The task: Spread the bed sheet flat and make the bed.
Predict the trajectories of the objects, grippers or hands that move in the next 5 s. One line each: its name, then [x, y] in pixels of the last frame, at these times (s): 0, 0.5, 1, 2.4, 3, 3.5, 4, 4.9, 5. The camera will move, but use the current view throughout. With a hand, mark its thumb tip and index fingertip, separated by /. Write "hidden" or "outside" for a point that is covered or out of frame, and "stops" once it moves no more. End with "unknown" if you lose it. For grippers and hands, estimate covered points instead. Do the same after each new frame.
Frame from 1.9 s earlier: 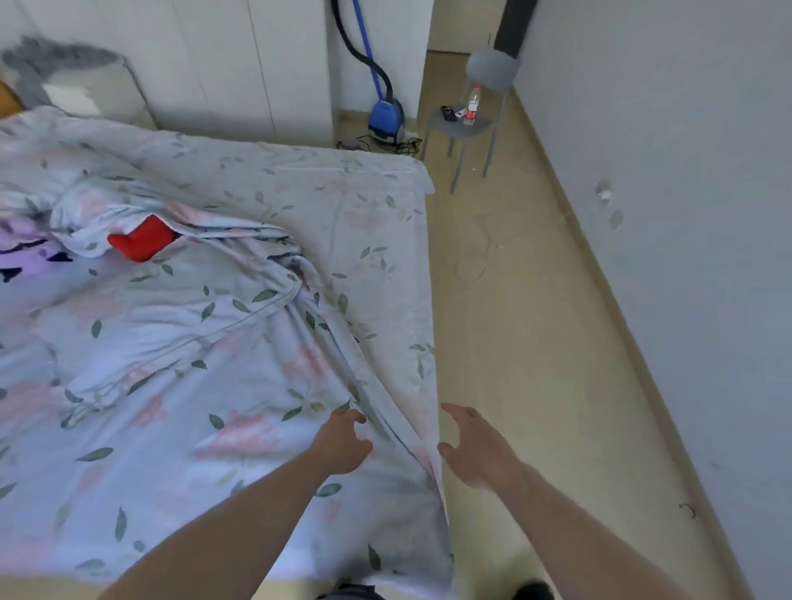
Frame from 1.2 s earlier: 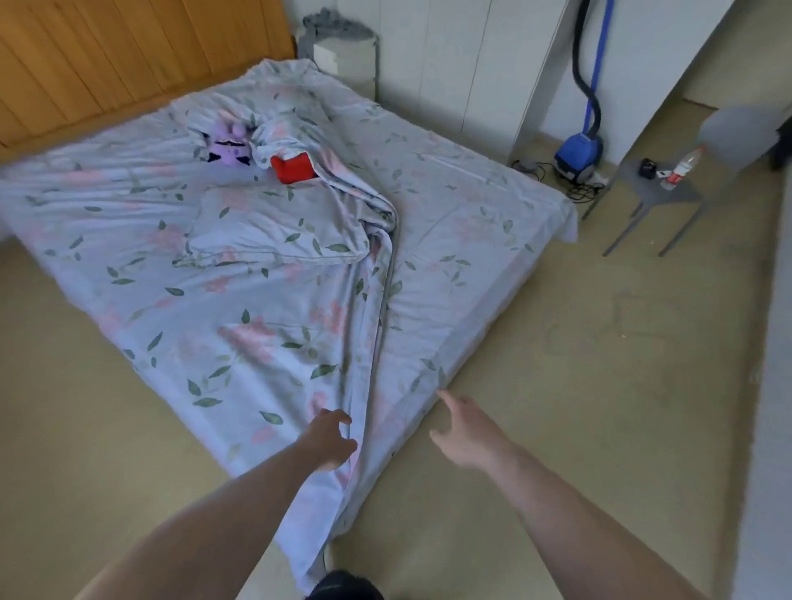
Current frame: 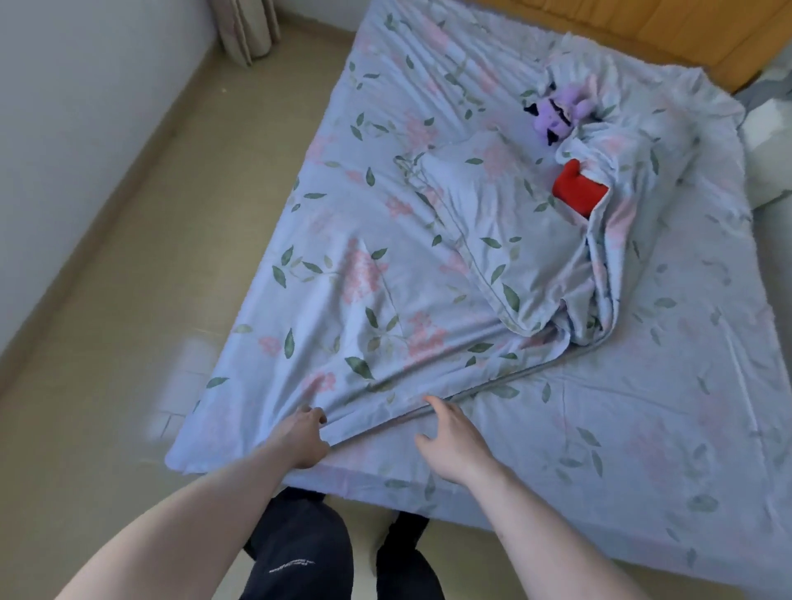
floral bed sheet: [402, 241] [405, 260] [400, 256] [437, 236] [440, 237] [433, 241] [439, 243] [456, 261] [462, 261]
left hand: [322, 442]/[324, 419] [343, 449]/[344, 443] [341, 465]/[320, 475] [405, 469]/[408, 468] [415, 464]/[409, 460] [527, 419]/[530, 402] [530, 435]/[540, 419] [518, 455]/[521, 448] [527, 458]/[526, 452]
right hand: [421, 428]/[425, 389] [437, 423]/[431, 395] [401, 422]/[401, 416] [534, 417]/[520, 415] [579, 387]/[591, 385] [594, 403]/[606, 395] [622, 385]/[605, 358] [728, 467]/[729, 447] [769, 474]/[754, 461]

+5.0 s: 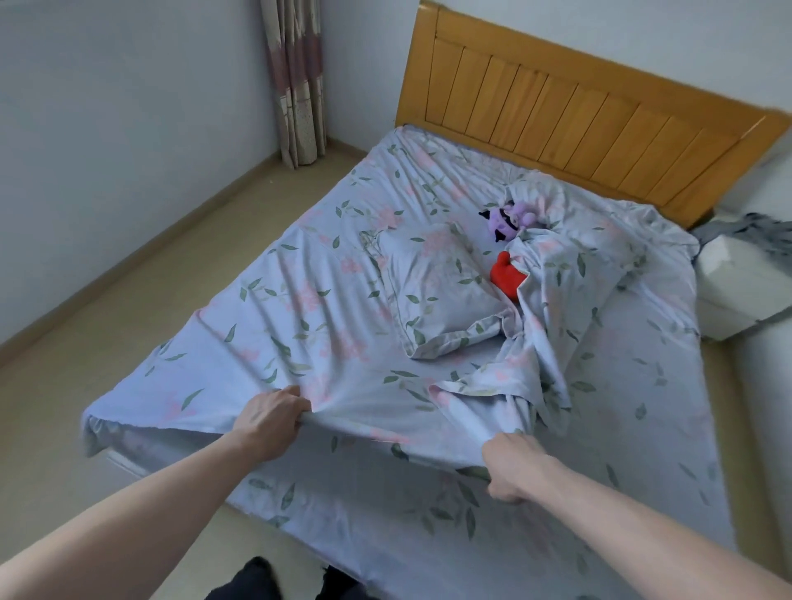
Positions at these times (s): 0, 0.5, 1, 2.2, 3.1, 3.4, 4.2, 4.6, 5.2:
floral bed sheet: [371, 303] [343, 327] [336, 361] [467, 410] [548, 439] [530, 430] [580, 460] [625, 514] outside
left hand: [294, 413]/[303, 415] [257, 439]/[263, 442] [301, 545]/[320, 502] [453, 571]/[457, 563] [609, 557]/[603, 561] [604, 563]/[603, 576] [588, 570]/[583, 597] outside outside
right hand: [500, 480]/[496, 470] [468, 491]/[497, 494] [466, 552]/[486, 561] [638, 498]/[614, 485] [672, 563]/[699, 559] [702, 540]/[682, 517] outside outside outside

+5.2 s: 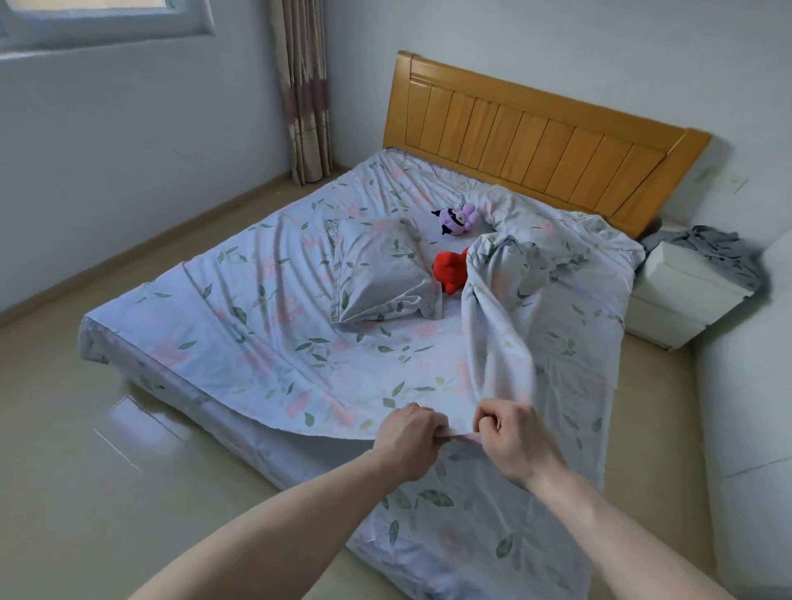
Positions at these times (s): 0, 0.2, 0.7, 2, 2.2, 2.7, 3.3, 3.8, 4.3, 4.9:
floral bed sheet: [353, 328] [361, 337] [422, 358] [479, 355] [484, 357] [498, 368] [509, 384] [517, 400] [540, 406] [620, 425]
left hand: [440, 430]/[435, 436] [431, 436]/[435, 440] [471, 472]/[474, 481] [507, 464]/[512, 475] [480, 473]/[483, 484] [537, 483]/[546, 474] [513, 524]/[520, 538] [616, 558]/[618, 565] outside outside
right hand: [492, 420]/[489, 431] [495, 448]/[493, 443] [477, 474]/[489, 452] [616, 478]/[609, 483] [633, 472]/[632, 469] [666, 513]/[677, 512] [716, 544]/[727, 537] outside outside outside

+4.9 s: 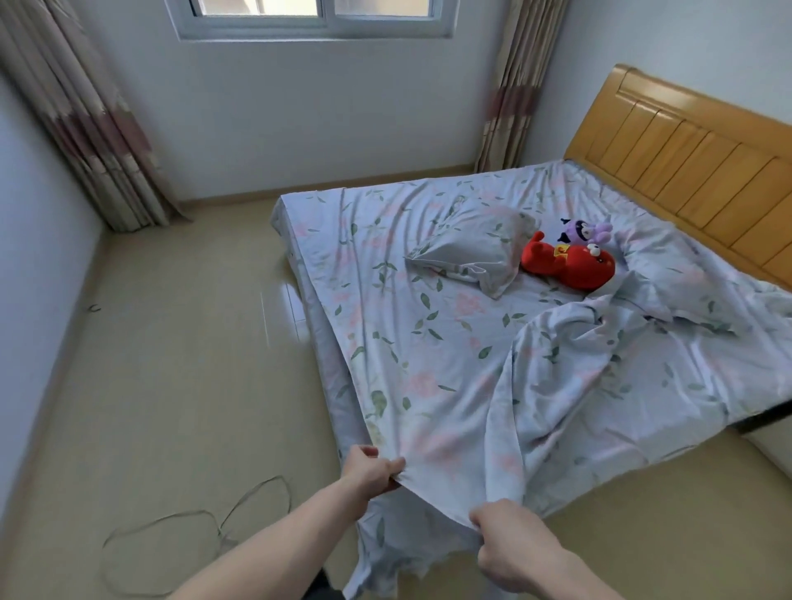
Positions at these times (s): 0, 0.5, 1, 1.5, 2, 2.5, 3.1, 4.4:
floral bed sheet: [445, 303] [464, 318] [470, 331] [481, 339] [482, 341] [490, 344] [492, 343] [479, 342]
left hand: [405, 460]/[378, 454] [428, 512]/[422, 522] [409, 469]/[412, 481] [445, 539]/[437, 538] [430, 526]/[433, 524] [419, 533]/[421, 527] [412, 512]/[420, 505] outside
right hand: [493, 539]/[494, 538] [472, 563]/[470, 572] [515, 566]/[531, 572] outside [461, 581]/[477, 501] [484, 549]/[487, 528] [509, 542]/[536, 563] [539, 595]/[532, 594]

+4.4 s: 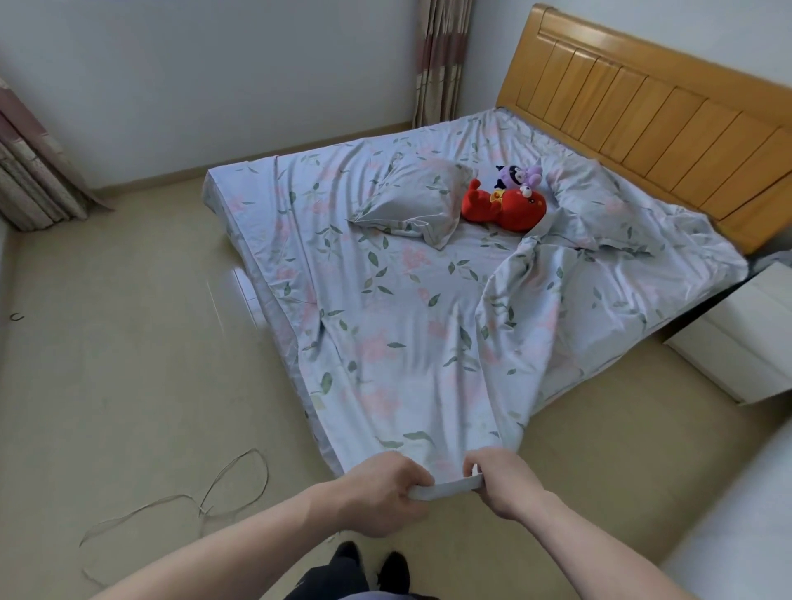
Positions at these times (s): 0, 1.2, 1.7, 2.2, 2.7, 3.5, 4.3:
floral bed sheet: [402, 272] [472, 278] [502, 285] [518, 277] [514, 273] [542, 260] [541, 217]
left hand: [416, 497]/[400, 497] outside [550, 467]/[522, 436] [529, 434]/[530, 449] [510, 438]/[507, 451] [556, 431]/[540, 427] [613, 323]/[615, 325]
right hand: [476, 479]/[469, 479] [532, 416]/[559, 417] [548, 425]/[565, 430] [570, 430]/[586, 426] [581, 390]/[582, 389] [650, 331]/[666, 336] [651, 309]/[658, 303]

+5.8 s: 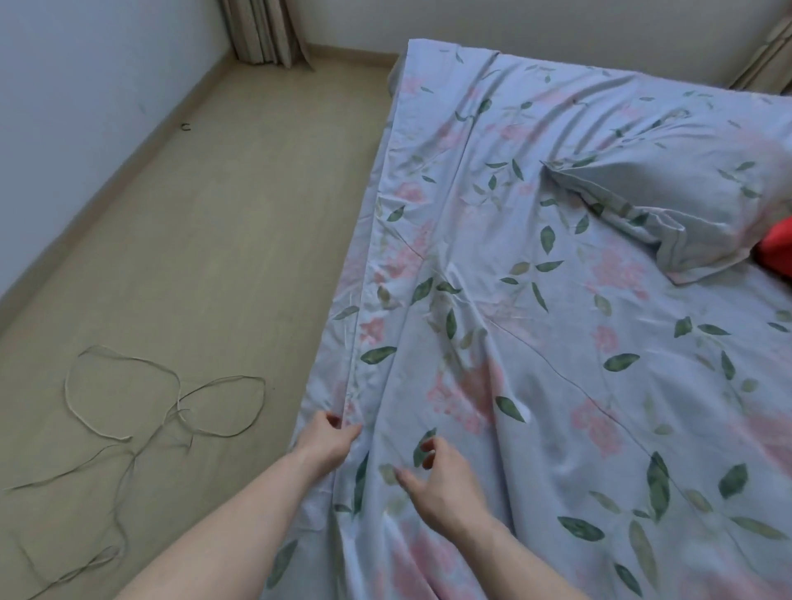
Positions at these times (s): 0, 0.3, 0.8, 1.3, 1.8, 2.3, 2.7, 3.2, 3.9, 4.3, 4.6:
floral bed sheet: [594, 303] [558, 304] [540, 298] [520, 304] [527, 306] [516, 319] [544, 318] [536, 325] [582, 345] [558, 340] [535, 359]
left hand: [361, 421]/[343, 421] [349, 411]/[343, 428] [259, 402]/[250, 428] [266, 494]/[264, 528] outside outside outside outside outside/[293, 581] outside/[248, 598] outside
right hand: [393, 465]/[418, 451] [348, 501]/[362, 487] [284, 502]/[285, 500] [310, 591]/[328, 585] outside outside/[352, 599] outside outside/[401, 592] outside outside outside

